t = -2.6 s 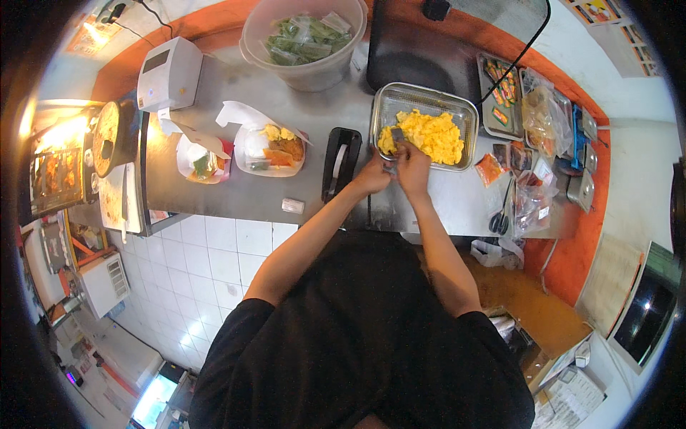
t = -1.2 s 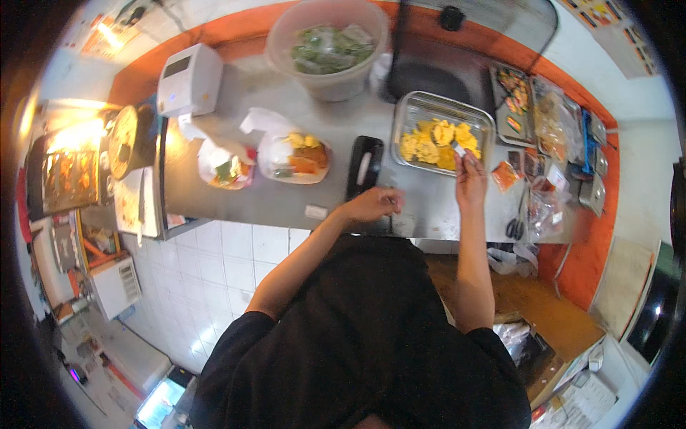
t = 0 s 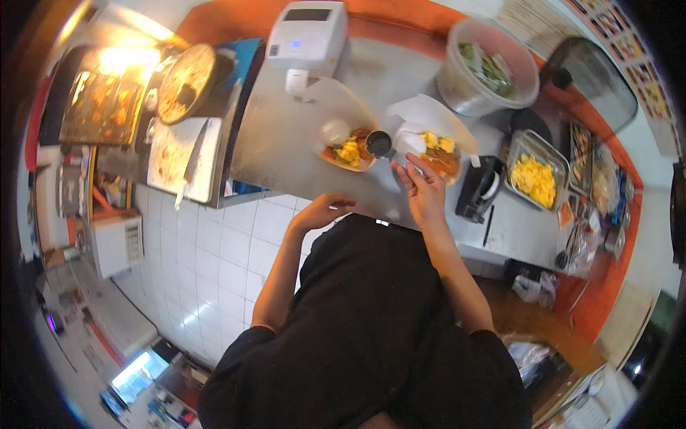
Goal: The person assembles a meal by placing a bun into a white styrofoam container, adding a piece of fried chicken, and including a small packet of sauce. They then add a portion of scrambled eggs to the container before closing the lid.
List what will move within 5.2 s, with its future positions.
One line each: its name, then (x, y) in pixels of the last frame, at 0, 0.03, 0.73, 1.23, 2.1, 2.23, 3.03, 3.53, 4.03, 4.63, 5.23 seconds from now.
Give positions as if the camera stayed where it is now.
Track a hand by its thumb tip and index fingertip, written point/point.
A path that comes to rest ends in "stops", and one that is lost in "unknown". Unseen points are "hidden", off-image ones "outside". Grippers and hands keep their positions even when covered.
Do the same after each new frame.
small black serving scoop: (384, 147) (396, 150) (522, 186) stops
white and red takeaway box: (431, 145) (431, 145) (431, 145) (428, 162) (428, 161) (428, 163) (426, 163) (425, 164) (427, 163) (430, 156) (431, 152)
left hand: (348, 209)/(351, 200) (357, 211)/(359, 199) (417, 124)/(423, 89) (414, 183)/(417, 154) (408, 180)/(409, 138) (400, 190)/(405, 141) (397, 177)/(414, 152) (394, 175)/(411, 149) (394, 172)/(411, 151) (416, 173)/(430, 152) (424, 174)/(429, 157)
right hand: (413, 166)/(409, 155) (424, 170)/(419, 159) (472, 152)/(484, 129) (421, 195)/(452, 160) (439, 183)/(459, 160) (429, 190)/(457, 163) (431, 197)/(443, 167) (434, 194)/(442, 169) (434, 192)/(451, 169) (477, 216)/(490, 210) (461, 235)/(472, 234)

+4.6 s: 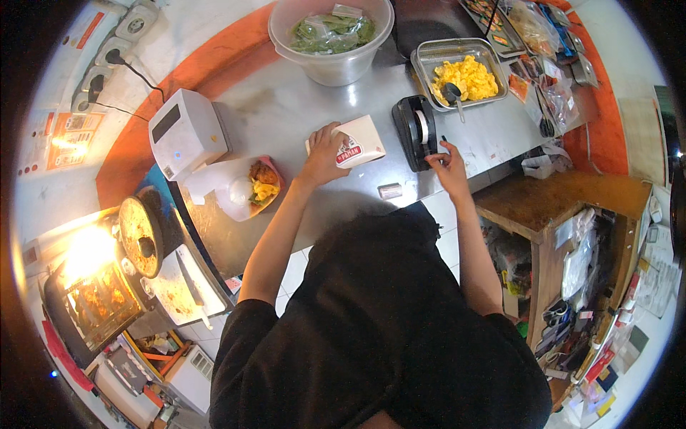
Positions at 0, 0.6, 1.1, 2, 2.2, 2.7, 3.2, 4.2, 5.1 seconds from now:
white and red takeaway box: (249, 189) (249, 189) (249, 189) (249, 189) (245, 191) (257, 186) (260, 191) (269, 191) (271, 190)
left hand: (349, 167)/(345, 142) (356, 163)/(347, 147) (356, 165)/(347, 148) (195, 183)/(177, 177) (226, 211)/(217, 194) (267, 218)/(239, 193) (257, 215)/(234, 193) (263, 222)/(246, 199) (275, 216)/(255, 197)
right hand: (431, 158)/(440, 142) (433, 182)/(441, 174) (364, 162)/(379, 168) (256, 161)/(245, 142) (265, 180)/(237, 164) (272, 203)/(261, 166) (273, 192)/(268, 166) (297, 200)/(270, 184) (289, 203)/(270, 179)

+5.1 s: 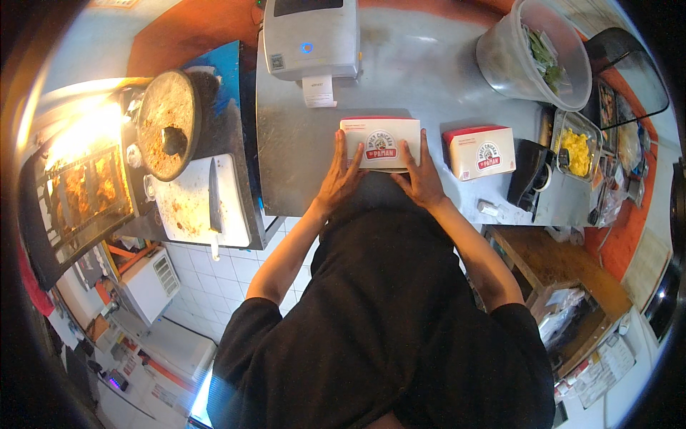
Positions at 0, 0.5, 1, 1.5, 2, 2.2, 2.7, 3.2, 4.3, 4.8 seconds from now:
white and red takeaway box: (379, 144) (388, 141) (381, 145) (425, 179) (474, 175) (486, 175) (482, 186) (498, 155) (493, 148) (491, 149)
small white order slip: (488, 208) (488, 208) (488, 208) (488, 208) (488, 208) (488, 209) (490, 210) (485, 206) (499, 175) (499, 175)
black mesh food cover: (622, 80) (622, 80) (622, 80) (622, 80) (622, 80) (622, 80) (622, 80) (622, 80) (622, 80) (602, 66)
left hand: (367, 172)/(365, 144) (366, 166)/(373, 141) (374, 171)/(373, 140) (420, 205)/(410, 174) (472, 201)/(465, 168) (484, 200)/(483, 167) (478, 204)/(474, 161) (491, 177)/(499, 148) (488, 179)/(489, 146) (468, 212)/(458, 203)
right hand: (398, 170)/(405, 140) (409, 167)/(413, 141) (532, 205)/(542, 199) (526, 206)/(535, 197) (507, 215)/(515, 217) (498, 215)/(510, 218) (490, 212)/(501, 214) (487, 203)/(492, 199) (652, 115)/(644, 109) unknown

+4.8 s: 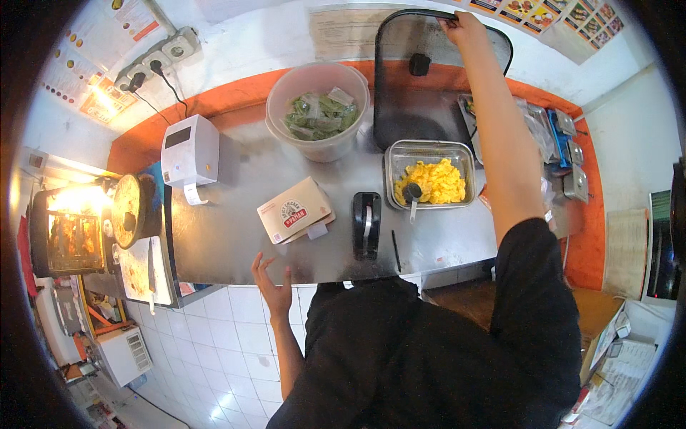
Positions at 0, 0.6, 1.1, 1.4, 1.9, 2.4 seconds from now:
white and red takeaway box: (303, 225) (303, 225) (300, 231) (297, 232) (398, 336) (465, 392)
white and red takeaway box: (295, 210) (295, 210) (293, 210) (293, 213) (353, 268) (481, 384)
small white order slip: (317, 231) (317, 231) (316, 231) (316, 233) (399, 328) (455, 385)
black mesh food cover: (434, 75) (434, 177) (422, 171) stops
left hand: (288, 268)/(272, 260) (241, 215)/(232, 209) (273, 213)/(269, 209) (275, 215)/(278, 210) (317, 244)/(323, 232) (486, 364)/(483, 352)
right hand: (461, 2)/(452, 5) (458, 245)/(451, 236) (355, 205)/(354, 208) (306, 191)/(314, 201) (376, 260)/(390, 243) (488, 398)/(481, 383)

